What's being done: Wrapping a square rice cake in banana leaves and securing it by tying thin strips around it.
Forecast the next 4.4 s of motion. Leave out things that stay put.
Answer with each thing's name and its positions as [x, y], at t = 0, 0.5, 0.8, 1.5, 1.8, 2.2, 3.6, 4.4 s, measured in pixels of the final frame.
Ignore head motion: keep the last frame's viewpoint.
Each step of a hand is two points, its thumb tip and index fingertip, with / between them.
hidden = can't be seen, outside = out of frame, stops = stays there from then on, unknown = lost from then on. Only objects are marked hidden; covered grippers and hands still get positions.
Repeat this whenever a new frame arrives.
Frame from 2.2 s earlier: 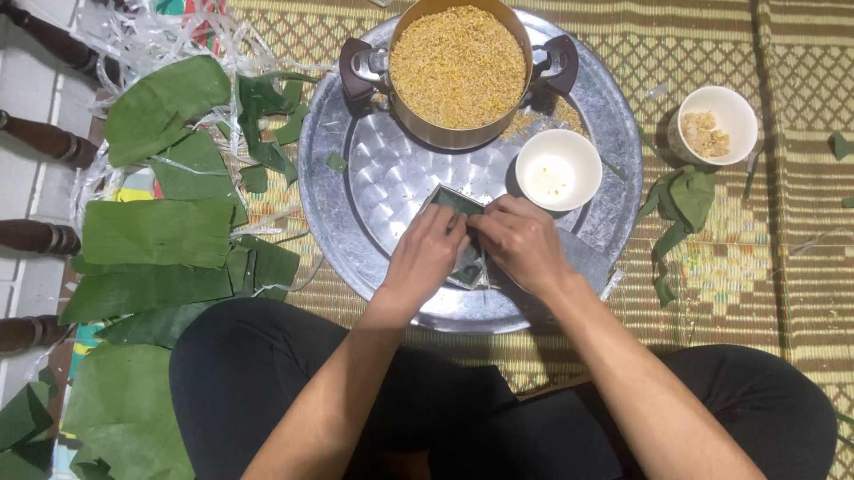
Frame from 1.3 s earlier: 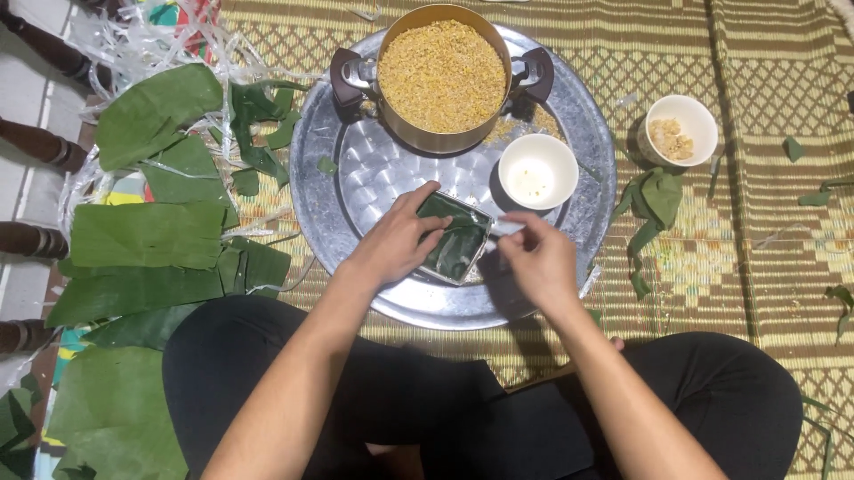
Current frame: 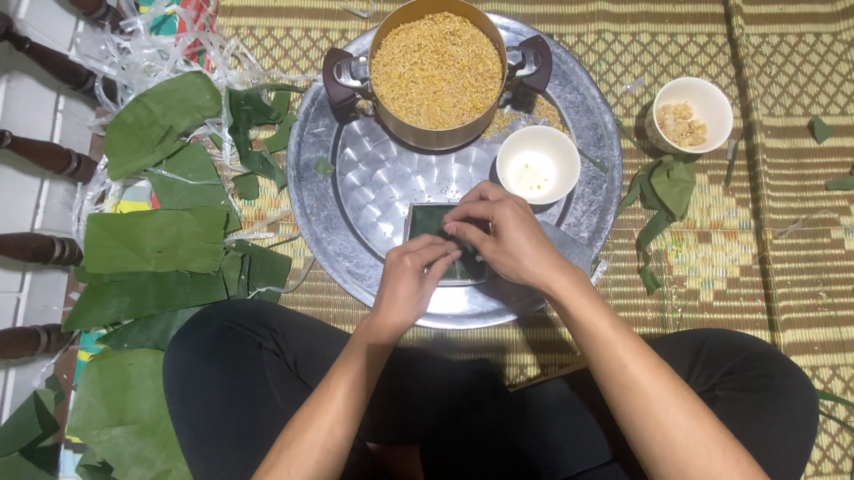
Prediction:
thin white tying strip: [455, 244] [456, 234] [445, 226] [451, 235] [454, 240] [460, 241] [457, 236] [463, 239]
left hand: [455, 258]/[461, 252] [457, 240]/[461, 237] [448, 243]/[438, 209] [452, 240]/[450, 230] [461, 251]/[456, 241] [462, 249]/[464, 248] [435, 239]/[430, 248] [462, 248]/[459, 251]
right hand: [456, 230]/[448, 225] [460, 209]/[451, 203] [452, 218]/[441, 209] [458, 228]/[450, 221] [454, 227]/[446, 224] [456, 228]/[452, 226] [481, 236]/[479, 237] [470, 229]/[478, 229]

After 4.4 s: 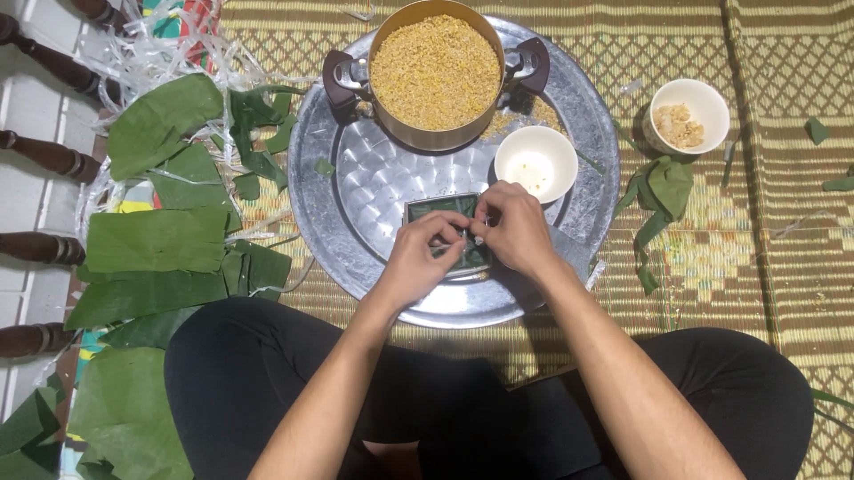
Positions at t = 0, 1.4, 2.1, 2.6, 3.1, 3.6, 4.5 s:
left hand: [464, 244]/[461, 247] [451, 230]/[455, 232] [446, 231]/[453, 214] [454, 234]/[440, 205] [461, 240]/[458, 217] [463, 223]/[461, 221] [463, 223]/[461, 218]

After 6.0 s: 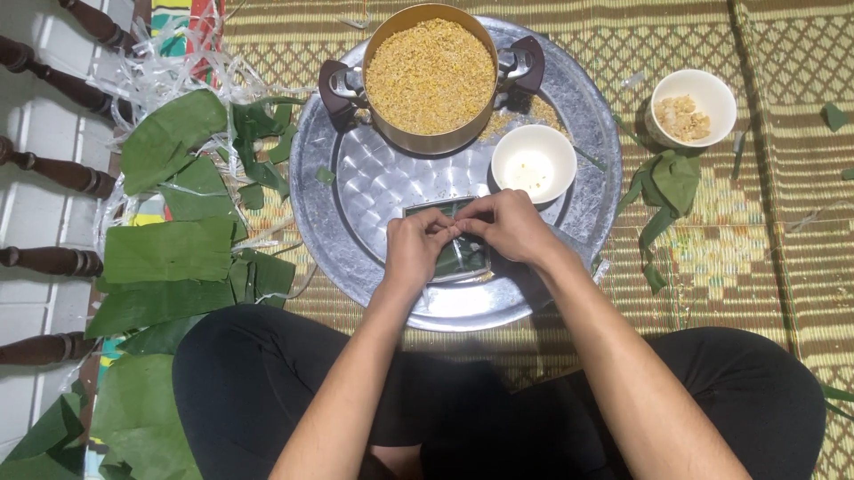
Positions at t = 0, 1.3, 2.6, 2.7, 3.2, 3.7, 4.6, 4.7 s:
left hand: [456, 233]/[453, 225] [444, 230]/[445, 222] [444, 231]/[443, 233] [444, 230]/[443, 232] [444, 223]/[440, 230] [442, 222]/[440, 229] [423, 227]/[430, 233] [422, 226]/[427, 231]
right hand: [466, 226]/[460, 222] [452, 223]/[449, 218] [457, 233]/[451, 218] [456, 232]/[452, 217] [460, 233]/[459, 226] [455, 235]/[455, 227] [453, 232]/[464, 241] [452, 232]/[464, 238]

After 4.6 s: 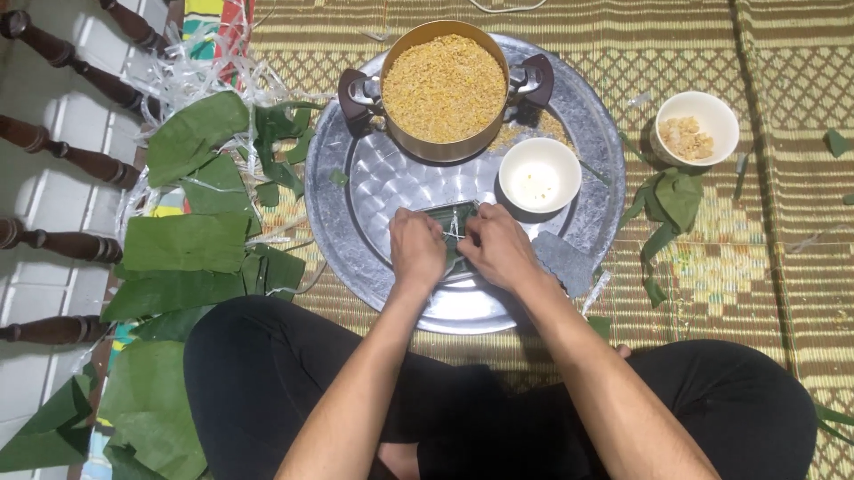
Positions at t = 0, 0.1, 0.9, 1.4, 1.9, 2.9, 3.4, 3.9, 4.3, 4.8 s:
thin white tying strip: [454, 235] [451, 238] [449, 232] [451, 238] [445, 237] [450, 234] [419, 244] stops
thin white tying strip: hidden hidden hidden hidden [426, 286] [426, 286] [426, 286] [466, 279] [500, 273] [488, 224]
left hand: [432, 234]/[438, 240] [431, 233]/[435, 238] [437, 227]/[436, 232] [437, 232]/[437, 235] [439, 219]/[444, 217] [442, 221]/[442, 225] [407, 216]/[416, 210] [421, 263]/[418, 244] [465, 251]/[440, 193] [421, 253]/[405, 234]
right hand: [461, 239]/[471, 249] [460, 239]/[472, 247] [469, 239]/[469, 238] [474, 238]/[475, 238] [471, 239]/[467, 230] [474, 243]/[471, 239] [506, 240]/[496, 224] [497, 241]/[504, 239] [473, 279]/[505, 264] [482, 236]/[503, 216]

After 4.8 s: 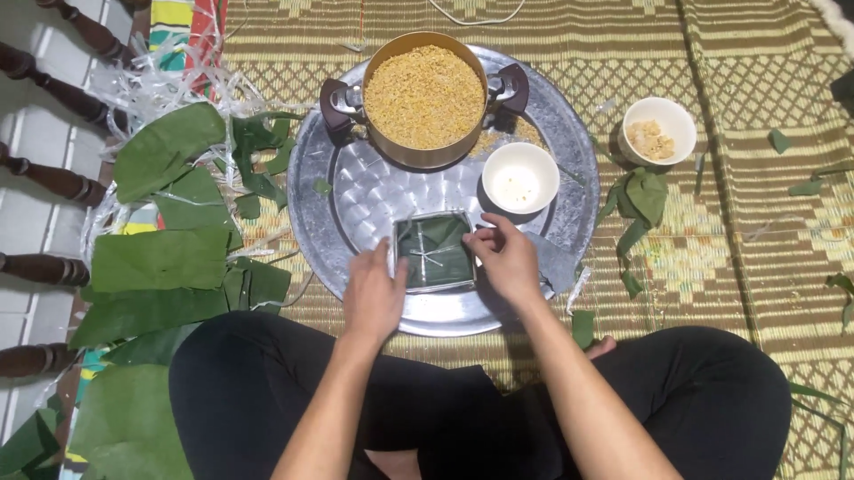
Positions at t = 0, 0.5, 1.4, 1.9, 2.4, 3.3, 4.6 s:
thin white tying strip: [468, 229] [440, 228] [435, 233] [433, 232] [436, 235] [441, 235] [436, 240]
left hand: [405, 260]/[386, 242] [414, 239]/[421, 233] [431, 247]/[435, 242] [422, 244]/[431, 235] [433, 250]/[425, 224] [432, 246]/[438, 248] [428, 235]/[426, 241]
right hand: [463, 241]/[481, 221] [454, 232]/[451, 231] [447, 237]/[448, 239] [442, 239]/[441, 238] [442, 240]/[438, 238] [446, 242]/[454, 220] [446, 246]/[451, 248]

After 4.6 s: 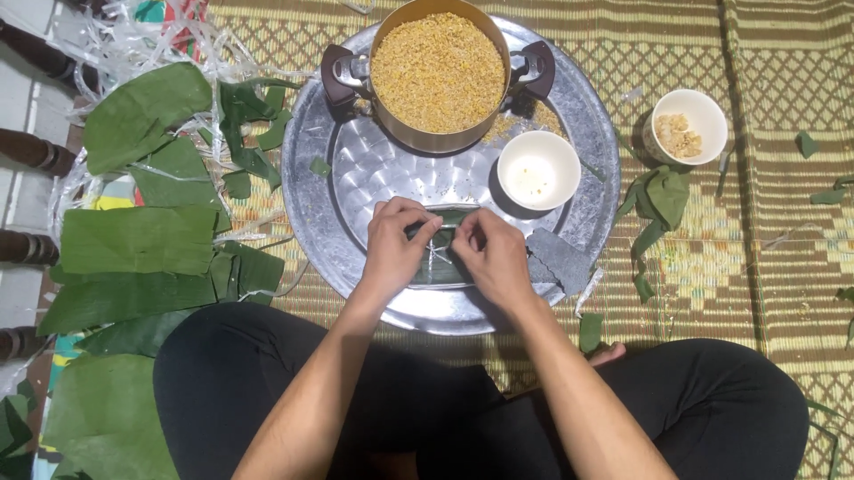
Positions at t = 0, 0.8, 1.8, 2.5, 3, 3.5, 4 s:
left hand: [439, 221]/[435, 227] [427, 230]/[429, 229] [432, 230]/[434, 226] [418, 229]/[423, 228] [442, 225]/[442, 219] [433, 230]/[432, 201] [437, 227]/[440, 218]
right hand: [457, 233]/[463, 237] [466, 229]/[468, 232] [443, 228]/[436, 223] [450, 228]/[445, 221] [444, 228]/[450, 223] [444, 229]/[468, 224] [442, 229]/[443, 215]

